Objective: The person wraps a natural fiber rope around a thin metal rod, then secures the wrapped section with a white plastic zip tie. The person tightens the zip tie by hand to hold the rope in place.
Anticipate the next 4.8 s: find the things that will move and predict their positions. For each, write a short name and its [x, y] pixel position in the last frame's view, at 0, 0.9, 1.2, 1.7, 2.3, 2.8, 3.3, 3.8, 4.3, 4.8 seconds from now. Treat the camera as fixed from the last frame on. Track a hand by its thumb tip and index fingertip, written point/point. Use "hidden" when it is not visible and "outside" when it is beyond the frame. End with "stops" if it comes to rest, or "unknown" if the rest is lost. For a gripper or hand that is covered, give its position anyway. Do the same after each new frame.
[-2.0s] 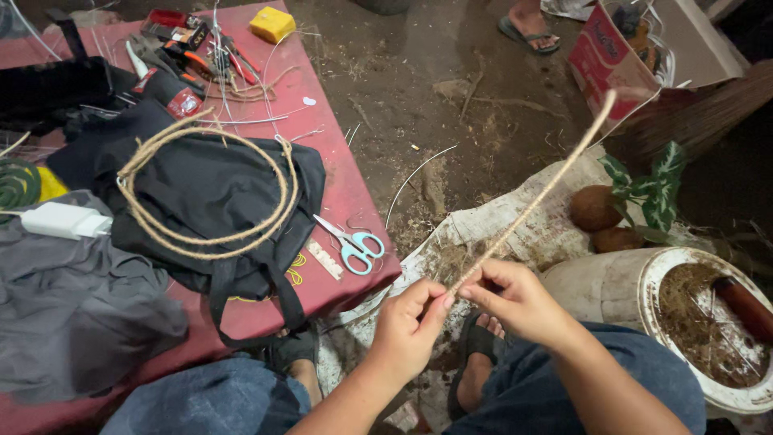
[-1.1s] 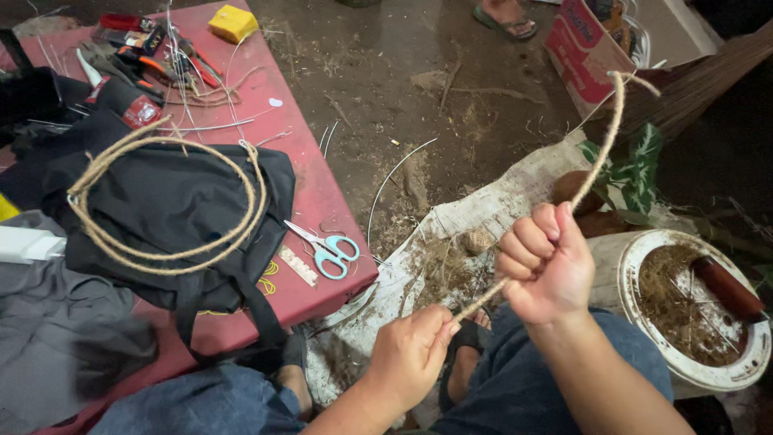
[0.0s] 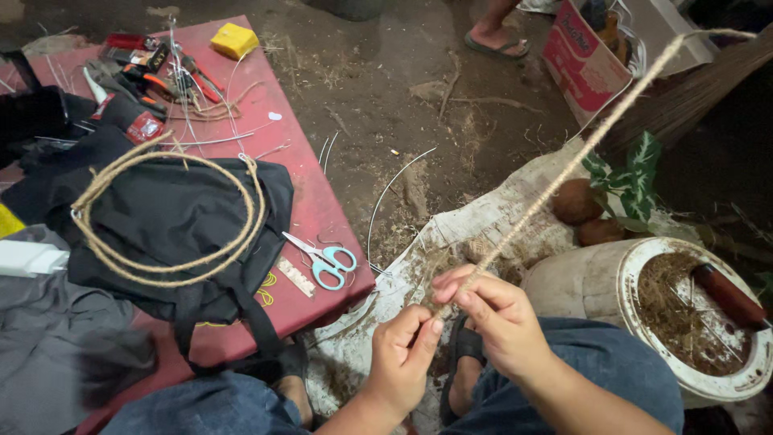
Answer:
twine-wrapped metal wire: [543, 197] [518, 197] [532, 205] [530, 198] [536, 202] [522, 201] [541, 202] [519, 197] [536, 202] [499, 192]
right hand: [461, 296]/[446, 301] [503, 234]/[454, 240] [513, 225]/[486, 258] [508, 211]/[496, 249] [478, 238]/[475, 275] [466, 251]/[466, 278] [465, 252]/[467, 288] [420, 307]/[449, 309] [439, 277]/[460, 301] [416, 313]/[435, 325]

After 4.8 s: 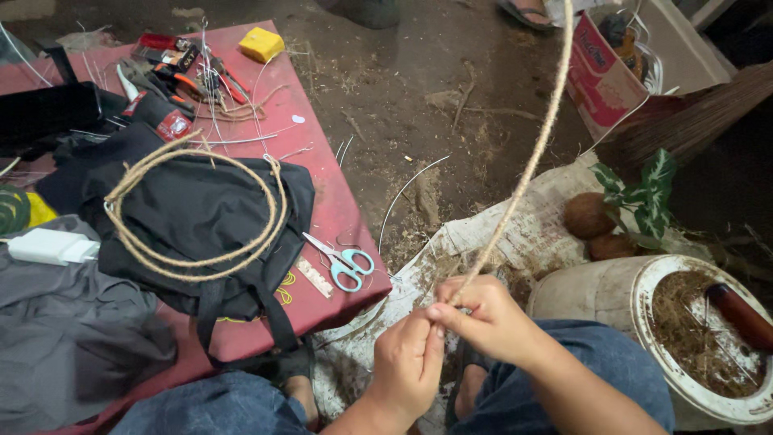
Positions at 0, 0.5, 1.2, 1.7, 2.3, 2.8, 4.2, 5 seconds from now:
twine-wrapped metal wire: [517, 196] [538, 206] [486, 198] [505, 202] [527, 210] [494, 201] [362, 377] [321, 364]
left hand: [437, 326]/[439, 322] [440, 325]/[442, 324] [429, 328]/[441, 345] [433, 331]/[437, 339] [445, 322]/[439, 341] [445, 331]/[451, 336] outside [457, 353]/[475, 332]
right hand: [431, 311]/[448, 324] [438, 304]/[453, 324] [454, 330]/[449, 318] [450, 332]/[458, 329] [460, 317]/[451, 312] [450, 317]/[441, 317] [557, 410]/[535, 422] [508, 347]/[505, 330]

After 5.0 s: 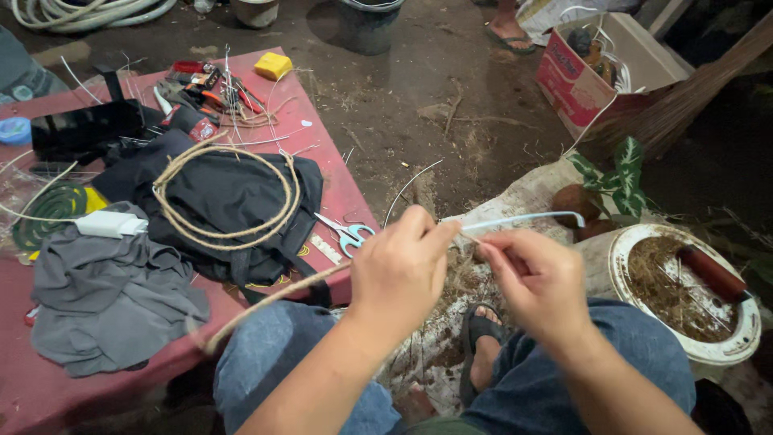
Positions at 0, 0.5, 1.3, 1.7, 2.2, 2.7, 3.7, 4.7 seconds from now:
twine-wrapped metal wire: [344, 266] [342, 237] [320, 253] [323, 254] [337, 259] [319, 256] [326, 261] [327, 263]
left hand: [445, 249]/[457, 228] [441, 247]/[456, 234] [410, 221]/[415, 203] [411, 246]/[427, 237] [424, 244]/[456, 204] [411, 243]/[432, 228] stops
right hand: [485, 249]/[483, 239] [510, 225]/[501, 229] [512, 278]/[502, 283] [504, 197]/[502, 199] [444, 330]/[446, 329] [539, 203]/[535, 197] [533, 195]/[525, 189] [545, 191]/[540, 186]

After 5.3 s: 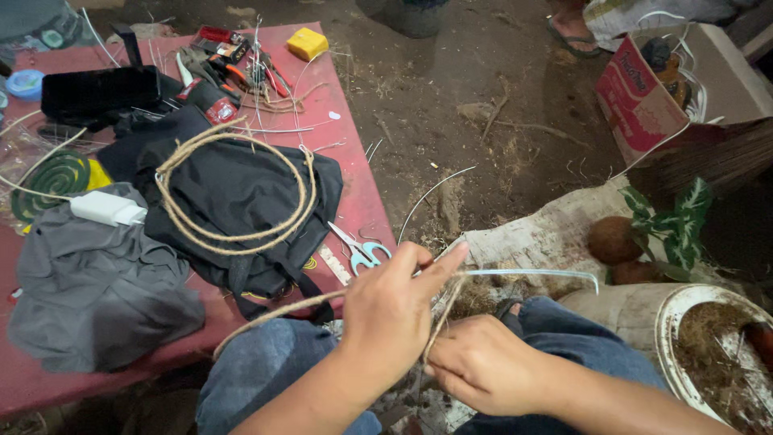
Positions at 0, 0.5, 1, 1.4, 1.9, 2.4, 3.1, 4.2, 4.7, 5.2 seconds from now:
twine-wrapped metal wire: [341, 294] [338, 288] [327, 303] [343, 290] [327, 308] [343, 295] [337, 296] [329, 323] [354, 306] [343, 322]
left hand: [423, 289]/[463, 253] [423, 279]/[456, 254] [416, 304]/[457, 286] [428, 288]/[474, 265] [416, 324]/[463, 313] [431, 307]/[479, 276] [422, 299]/[459, 281] [428, 302]/[442, 282] [453, 299]/[474, 272] [432, 287]/[447, 270]
right hand: [435, 376]/[453, 369] [463, 381]/[483, 374] [523, 263]/[520, 263] [443, 378]/[451, 370] [552, 272]/[546, 265] [425, 363]/[445, 362] [459, 347]/[453, 328] [453, 284]/[450, 309] [464, 301]/[448, 303] [506, 305]/[503, 299]

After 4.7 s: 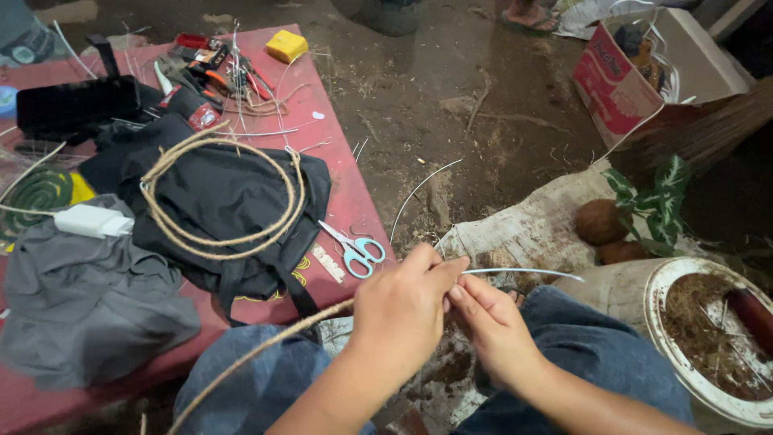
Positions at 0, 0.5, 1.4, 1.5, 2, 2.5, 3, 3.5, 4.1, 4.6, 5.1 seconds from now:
twine-wrapped metal wire: [348, 304] [338, 321] [344, 307] [342, 308] [318, 299] [333, 300] [312, 301] [310, 301] [315, 298] [322, 323] [330, 327]
left hand: [445, 291]/[464, 264] [424, 281]/[438, 263] [427, 301]/[465, 281] [425, 295]/[460, 279] [409, 295]/[430, 286] [417, 301]/[459, 279] [395, 285]/[418, 270] [399, 295]/[430, 271] [401, 285]/[424, 272] [404, 289]/[430, 263] [411, 293]/[433, 269]
right hand: [456, 293]/[441, 297] [498, 295]/[494, 289] [425, 371]/[424, 362] [423, 372]/[424, 363] [538, 257]/[538, 247] [408, 358]/[409, 344] [494, 330]/[494, 326] [437, 320]/[431, 310] [496, 327]/[501, 318] [434, 313]/[429, 307] [429, 334]/[427, 304]

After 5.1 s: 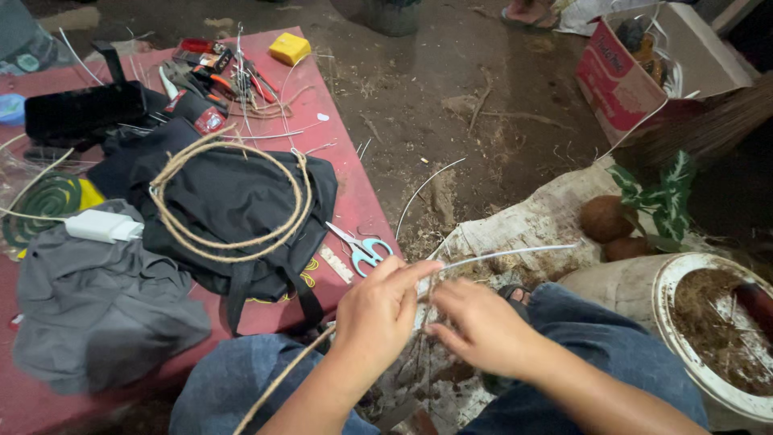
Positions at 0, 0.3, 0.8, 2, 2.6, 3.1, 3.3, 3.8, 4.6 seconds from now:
twine-wrapped metal wire: [333, 327] [331, 328] [331, 316] [355, 354] [417, 362] [350, 390] [347, 371] [353, 364] [358, 306]
left hand: [413, 291]/[435, 266] [417, 296]/[440, 271] [432, 293]/[445, 262] [456, 316]/[452, 311] [580, 327]/[585, 302] [474, 355]/[459, 357] [455, 336]/[447, 344] [452, 318]/[446, 313] [457, 265]/[463, 250]
right hand: [432, 332]/[429, 301] [454, 282]/[445, 290] [467, 269]/[464, 296] [481, 297]/[480, 318] [624, 250]/[623, 287] [515, 300]/[511, 324] [492, 298]/[490, 315] [477, 287]/[471, 304] [493, 272]/[491, 267]

